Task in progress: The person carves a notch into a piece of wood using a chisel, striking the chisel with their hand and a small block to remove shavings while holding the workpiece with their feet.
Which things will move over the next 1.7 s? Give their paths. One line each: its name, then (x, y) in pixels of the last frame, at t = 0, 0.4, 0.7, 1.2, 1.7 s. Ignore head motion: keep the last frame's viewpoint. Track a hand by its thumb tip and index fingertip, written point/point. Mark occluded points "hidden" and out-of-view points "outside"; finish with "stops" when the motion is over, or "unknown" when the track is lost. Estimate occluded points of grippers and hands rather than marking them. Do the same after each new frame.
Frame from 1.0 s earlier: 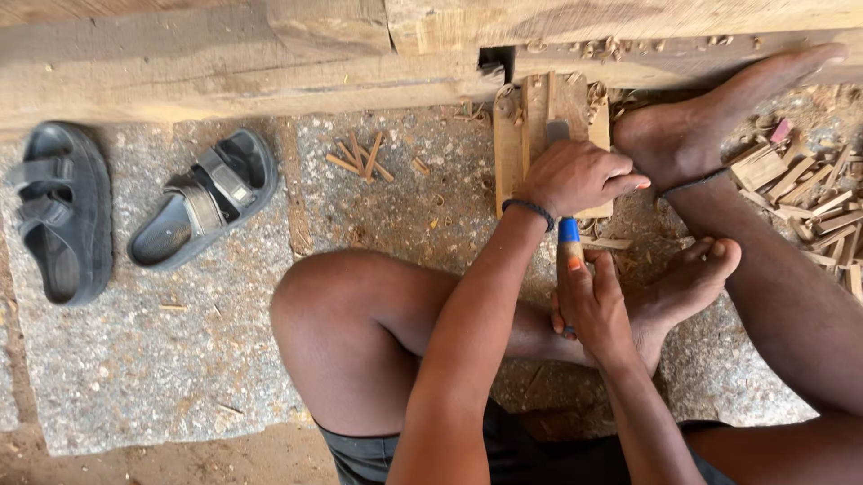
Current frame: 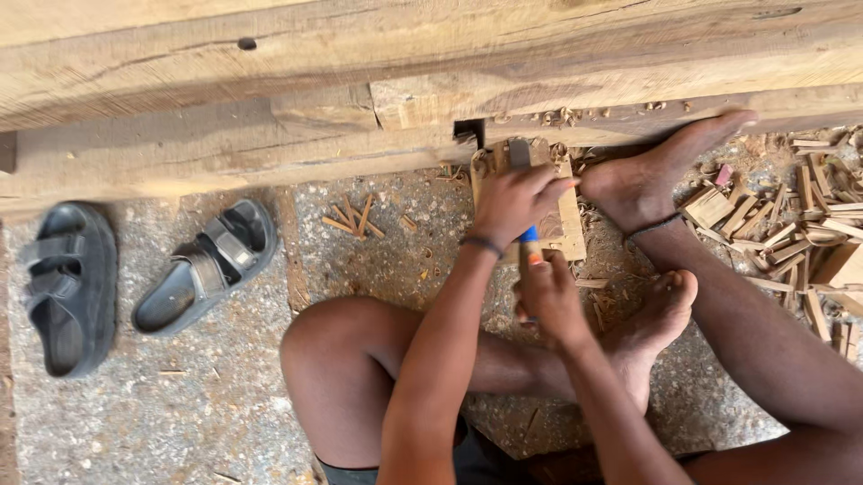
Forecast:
wood-handled chisel with blue collar: (527, 232) (593, 221) (576, 271) (582, 293) (605, 290)
left hand: (564, 179)/(550, 180) (517, 199)/(504, 172) (528, 202)/(517, 169) (536, 194)/(516, 154) (527, 198)/(503, 172)
right hand: (539, 260)/(531, 263) (603, 251)/(589, 261) (585, 296)/(579, 303) (591, 325)/(587, 325) (614, 325)/(607, 323)

